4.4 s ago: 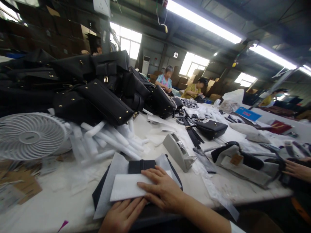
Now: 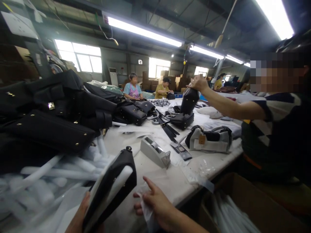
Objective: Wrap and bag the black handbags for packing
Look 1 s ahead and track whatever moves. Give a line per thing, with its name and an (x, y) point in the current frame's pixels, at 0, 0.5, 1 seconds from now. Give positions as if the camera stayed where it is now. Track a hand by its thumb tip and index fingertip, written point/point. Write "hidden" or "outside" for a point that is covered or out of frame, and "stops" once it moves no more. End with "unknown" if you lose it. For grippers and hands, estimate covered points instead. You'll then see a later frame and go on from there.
translucent wrapping strip: (147, 208) (137, 205) hidden
right hand: (140, 195)/(145, 177) (130, 188)/(128, 174) (126, 172)/(127, 170)

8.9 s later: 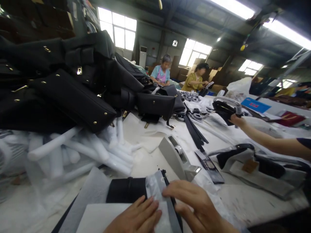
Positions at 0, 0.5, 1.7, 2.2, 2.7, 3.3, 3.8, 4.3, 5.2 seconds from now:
black handbag with tissue wrap: (121, 207) hidden (113, 232) (112, 231) (111, 227) (114, 232) (115, 231) (119, 229) (117, 231)
white rectangular foam sheet: (119, 217) hidden (116, 230) (114, 230) (114, 229) (115, 231) (117, 232) (116, 229) (119, 229)
translucent wrapping strip: (158, 197) (157, 199) (164, 213) (161, 207) (162, 203) (164, 218) (164, 209) stops
right hand: (170, 209)/(158, 200) (149, 167)/(146, 170) outside (166, 232)/(161, 223) (162, 230)/(160, 221) outside outside outside outside

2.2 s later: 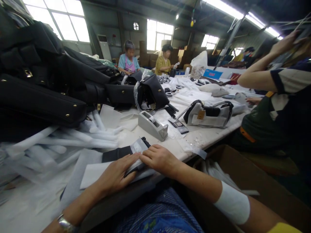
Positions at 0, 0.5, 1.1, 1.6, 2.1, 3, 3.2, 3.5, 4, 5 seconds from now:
translucent wrapping strip: (140, 151) (141, 151) (143, 156) (143, 153) (143, 154) (144, 153) (144, 154) (143, 154) (153, 194) (158, 187)
left hand: (134, 172)/(142, 156) (136, 174)/(144, 159) (139, 176)/(145, 159) (142, 179)/(145, 159) (139, 179)/(145, 160) (139, 175)/(145, 160) (138, 174)/(146, 161) (137, 175)/(146, 161) (138, 174)/(146, 159) (140, 174)/(147, 162)
right hand: (144, 160)/(141, 158) (143, 162)/(141, 159) (151, 176)/(144, 163) (151, 169)/(145, 164) (151, 170)/(146, 166) (149, 166)/(148, 164) (157, 174)/(155, 169) (152, 194)/(153, 184) (156, 200)/(160, 203) (158, 185)/(152, 177)

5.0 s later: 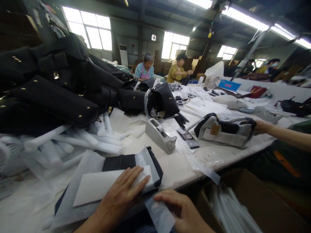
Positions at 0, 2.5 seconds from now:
translucent wrapping strip: (159, 214) (148, 209)
right hand: (160, 212)/(153, 200) (160, 220)/(155, 217)

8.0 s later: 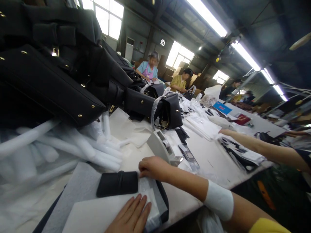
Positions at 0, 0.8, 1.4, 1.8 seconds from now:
black handbag with tissue wrap: (107, 204) (114, 211) (124, 201) (122, 201)
white rectangular foam sheet: (108, 215) (113, 213) (128, 205) (126, 206)
translucent wrapping strip: (150, 197) (152, 191) (158, 187) (158, 187)
left hand: (132, 218)/(150, 207) outside/(101, 232) outside/(113, 226) outside/(109, 226)
right hand: (140, 179)/(141, 176) (153, 227)/(141, 201) (135, 229)/(124, 211) (139, 221)/(125, 211)

